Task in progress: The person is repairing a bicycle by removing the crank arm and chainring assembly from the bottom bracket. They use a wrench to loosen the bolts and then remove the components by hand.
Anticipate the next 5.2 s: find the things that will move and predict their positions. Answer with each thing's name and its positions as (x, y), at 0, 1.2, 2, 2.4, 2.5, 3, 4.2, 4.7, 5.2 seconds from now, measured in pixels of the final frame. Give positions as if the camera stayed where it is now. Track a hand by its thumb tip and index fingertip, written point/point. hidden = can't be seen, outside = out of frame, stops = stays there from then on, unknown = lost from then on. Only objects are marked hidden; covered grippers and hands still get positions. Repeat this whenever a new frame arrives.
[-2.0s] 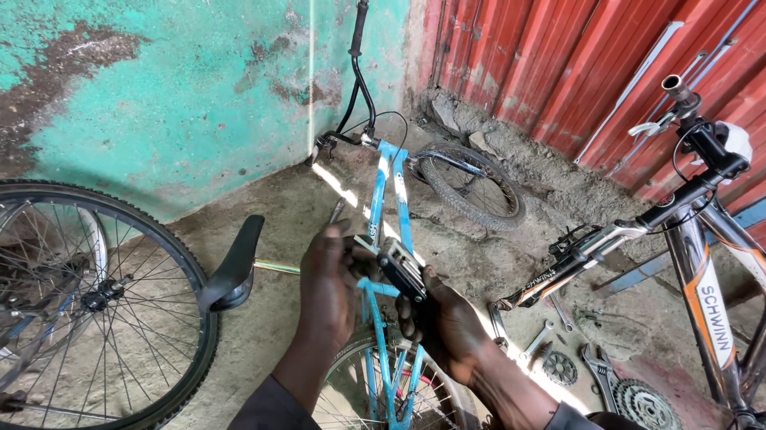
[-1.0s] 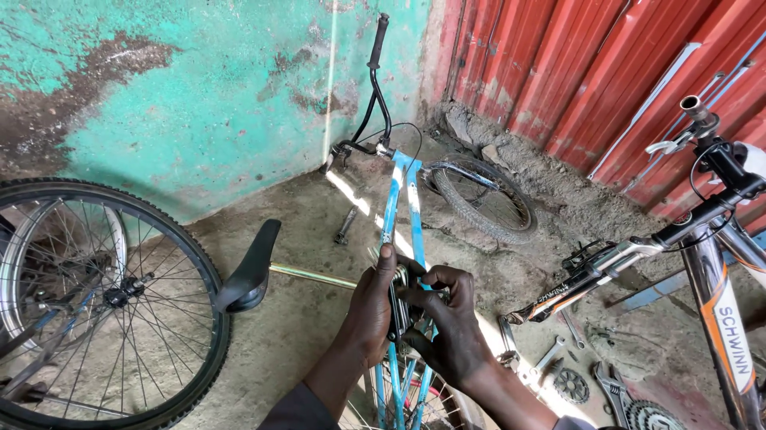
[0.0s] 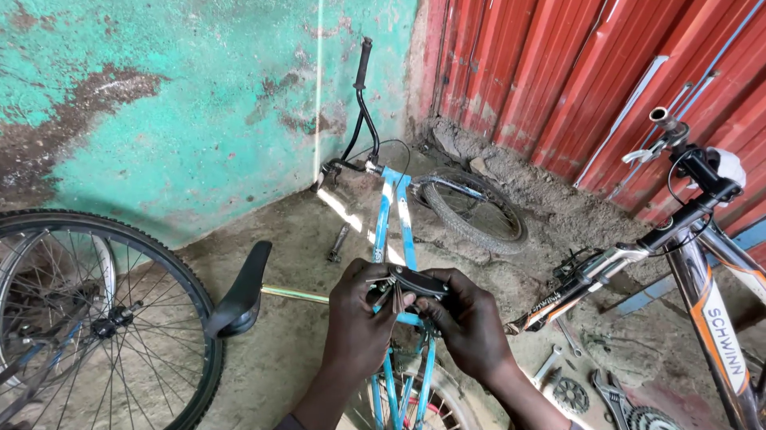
black folding hex key multi-tool: (413, 284) (401, 292) (427, 308) (429, 317) (431, 318) (434, 323) (511, 277) (488, 286) (487, 319)
left hand: (411, 297)/(403, 280) (370, 272)/(396, 267) (428, 310)/(429, 275) (427, 307)/(427, 281) (419, 295)/(433, 287) (401, 290)/(419, 294) (409, 310)/(397, 296) (420, 326)/(424, 340) (468, 303)/(483, 312)
right hand: (419, 305)/(418, 282) (410, 336)/(418, 300) (439, 297)/(441, 304) (444, 291)/(445, 299) (450, 286)/(447, 295) (466, 280)/(465, 287) (496, 263)/(503, 246) (481, 259)/(474, 270) (490, 336)/(488, 308)

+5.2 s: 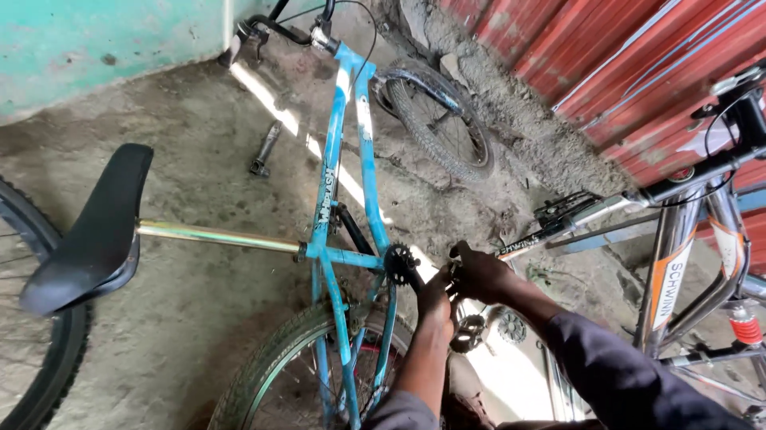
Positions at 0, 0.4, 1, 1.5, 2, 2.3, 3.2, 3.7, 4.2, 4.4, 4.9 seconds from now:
black folding hex key multi-tool: (455, 275) (454, 271) (451, 266) (456, 257) (454, 275) (452, 281) (455, 279) (456, 271) (442, 273) (447, 271) (450, 274)
left hand: (440, 260)/(455, 269) (442, 252)/(456, 256) (444, 248)/(453, 246) (442, 254)/(446, 249) (440, 250)/(439, 265) (423, 260)/(444, 270) (421, 256)/(442, 267) (433, 266)/(426, 271) (414, 252)/(436, 265) (428, 259)/(439, 257) (431, 259)/(443, 270)
right hand: (456, 294)/(457, 261) (456, 286)/(455, 258) (458, 271)/(436, 259) (440, 262)/(459, 262) (452, 287)/(448, 253) (452, 274)/(456, 277) (454, 268)/(464, 280) (460, 262)/(460, 250) (441, 274)/(444, 259) (454, 263)/(456, 263) (457, 289)/(446, 252)

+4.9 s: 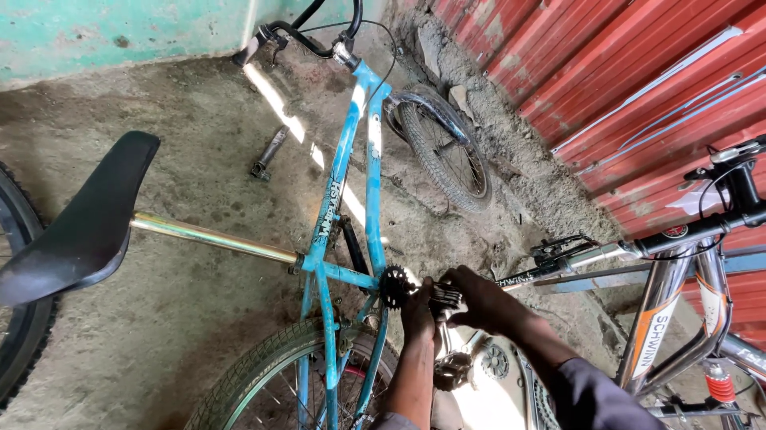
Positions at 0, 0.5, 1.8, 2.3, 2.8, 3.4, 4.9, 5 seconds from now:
black folding hex key multi-tool: (444, 297) (448, 289) (439, 297) (425, 274) (422, 300) (432, 286) (444, 287) (446, 286)
left hand: (426, 280)/(437, 292) (433, 288)/(439, 287) (422, 281)/(419, 287) (409, 292)/(396, 264) (412, 294)/(418, 267) (444, 313)/(432, 291) (454, 288)/(451, 243) (450, 266)/(452, 231)
right hand: (450, 314)/(443, 274) (464, 274)/(464, 310) (437, 312)/(437, 277) (417, 250)/(428, 265) (429, 303)/(407, 324) (439, 255)/(418, 260) (450, 303)/(439, 281) (452, 301)/(439, 277)

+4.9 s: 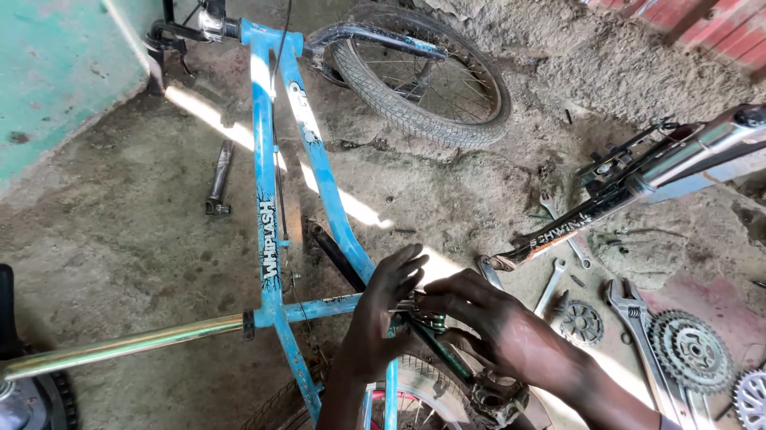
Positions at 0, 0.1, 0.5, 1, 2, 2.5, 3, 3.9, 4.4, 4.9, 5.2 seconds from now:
black folding hex key multi-tool: (429, 314) (428, 317) (406, 301) (403, 298) (436, 296) (420, 295) (425, 288) (426, 320) (434, 304) (425, 314) (422, 300)
left hand: (417, 344)/(417, 249) (387, 330)/(407, 239) (357, 288)/(366, 267) (384, 314)/(394, 290) (441, 311)/(432, 272) (448, 309)/(420, 261) (443, 299)/(419, 269) (461, 332)/(443, 291) (462, 312)/(449, 280) (461, 343)/(430, 278) (429, 313)/(421, 279)
right hand: (442, 336)/(420, 307) (439, 341)/(417, 303) (463, 301)/(434, 274) (425, 336)/(402, 300) (425, 313)/(431, 275) (458, 296)/(423, 296) (659, 220)/(687, 185) (451, 325)/(424, 303) (437, 317)/(423, 290) (442, 326)/(423, 288) (412, 322)/(411, 275)

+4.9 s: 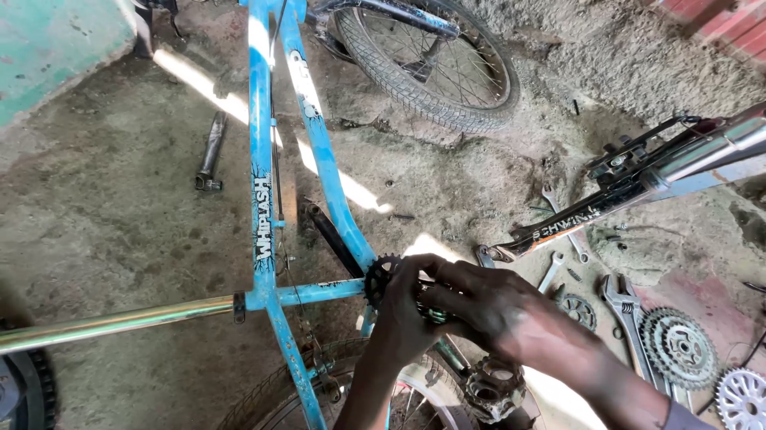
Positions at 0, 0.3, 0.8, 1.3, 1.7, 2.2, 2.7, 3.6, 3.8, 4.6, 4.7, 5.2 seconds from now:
black folding hex key multi-tool: (433, 303) (431, 289) (441, 297) (431, 300) (432, 293) (429, 312) (435, 301) (429, 305) (436, 293) (431, 308) (425, 301) (449, 282)
left hand: (469, 334)/(439, 267) (436, 302)/(429, 267) (453, 288)/(443, 280) (460, 317)/(436, 274) (454, 293)/(438, 268) (453, 307)/(434, 286) (430, 311)/(441, 277) (476, 321)/(436, 275) (473, 325)/(434, 272) (463, 316)/(434, 277) (448, 311)/(427, 273) (455, 297)/(452, 259)
right hand: (452, 317)/(433, 277) (422, 311)/(422, 263) (456, 290)/(469, 287) (468, 317)/(435, 301) (435, 315)/(423, 264) (443, 316)/(450, 319) (428, 307)/(444, 296) (441, 316)/(420, 297) (422, 299)/(450, 292) (442, 328)/(424, 281) (432, 320)/(434, 277) (450, 296)/(437, 265)

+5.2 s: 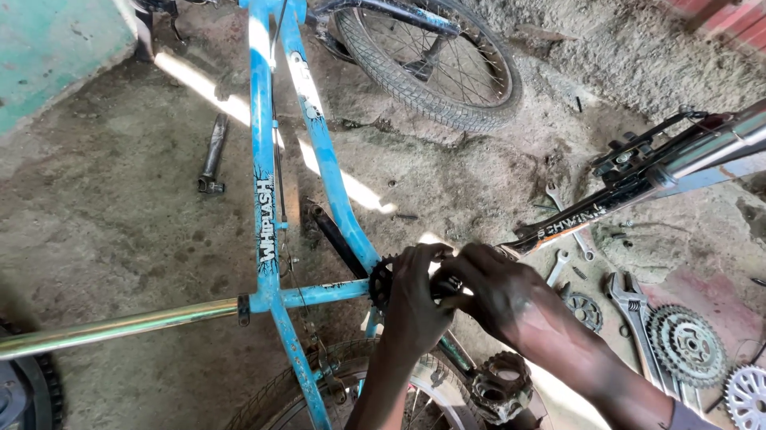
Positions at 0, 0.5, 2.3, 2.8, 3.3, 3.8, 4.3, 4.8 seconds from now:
black folding hex key multi-tool: (446, 283) (436, 312) (425, 284) (446, 312) (433, 283) (444, 297) (416, 308) (392, 313)
left hand: (453, 298)/(450, 260) (456, 308)/(435, 273) (471, 333)/(430, 280) (466, 312)/(433, 278) (442, 299)/(432, 297) (426, 314)/(406, 260) (430, 307)/(421, 281) (421, 314)/(409, 274)
right hand: (448, 297)/(434, 266) (471, 315)/(423, 283) (479, 305)/(440, 256) (429, 312)/(454, 308) (445, 291)/(450, 291) (474, 281)/(474, 319) (417, 341)/(424, 364) (394, 332)/(376, 305)

